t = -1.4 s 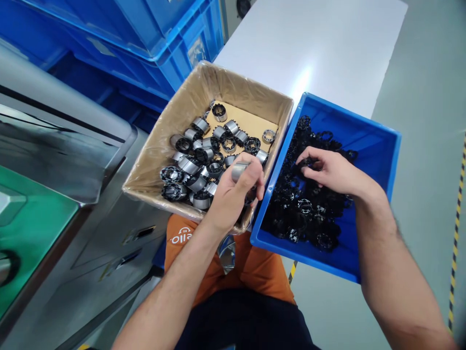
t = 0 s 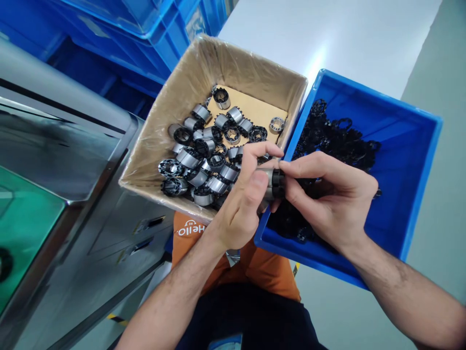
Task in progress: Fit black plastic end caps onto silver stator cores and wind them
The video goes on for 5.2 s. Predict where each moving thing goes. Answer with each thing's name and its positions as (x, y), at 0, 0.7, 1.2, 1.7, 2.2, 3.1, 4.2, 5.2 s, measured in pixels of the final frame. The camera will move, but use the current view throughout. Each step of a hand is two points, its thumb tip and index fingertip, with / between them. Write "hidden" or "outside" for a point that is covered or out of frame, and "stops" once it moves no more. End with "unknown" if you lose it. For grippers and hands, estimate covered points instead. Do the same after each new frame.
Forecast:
silver stator core: (265, 184) (269, 194) (260, 164) (266, 176) (239, 157) (233, 119) stops
silver stator core: (262, 205) (258, 199) (255, 194) (258, 202) (256, 193) (251, 177) (257, 182) (260, 170)
black plastic end cap: (277, 184) (258, 193) (247, 179) (237, 167) (229, 157) hidden hidden hidden
black plastic end cap: hidden (309, 187) (294, 172) (277, 178) (251, 158) hidden hidden hidden
black plastic end cap: hidden hidden hidden hidden (306, 149) (271, 172) (266, 181) hidden
black plastic end cap: hidden hidden hidden hidden hidden (286, 181) (279, 183) (276, 174)
left hand: (269, 164)/(279, 158) (313, 214)/(288, 188) (262, 153)/(276, 143) (261, 162)/(286, 153) (264, 167)/(250, 146) (271, 178)/(271, 171) (250, 162)/(274, 169) (259, 144)/(270, 154)
right hand: (285, 176)/(278, 177) (291, 210)/(309, 180) (294, 171)/(287, 157) (282, 174)/(272, 182) (291, 157)/(308, 113) (268, 212)/(285, 180) (266, 199)/(263, 182) (268, 196)/(272, 161)

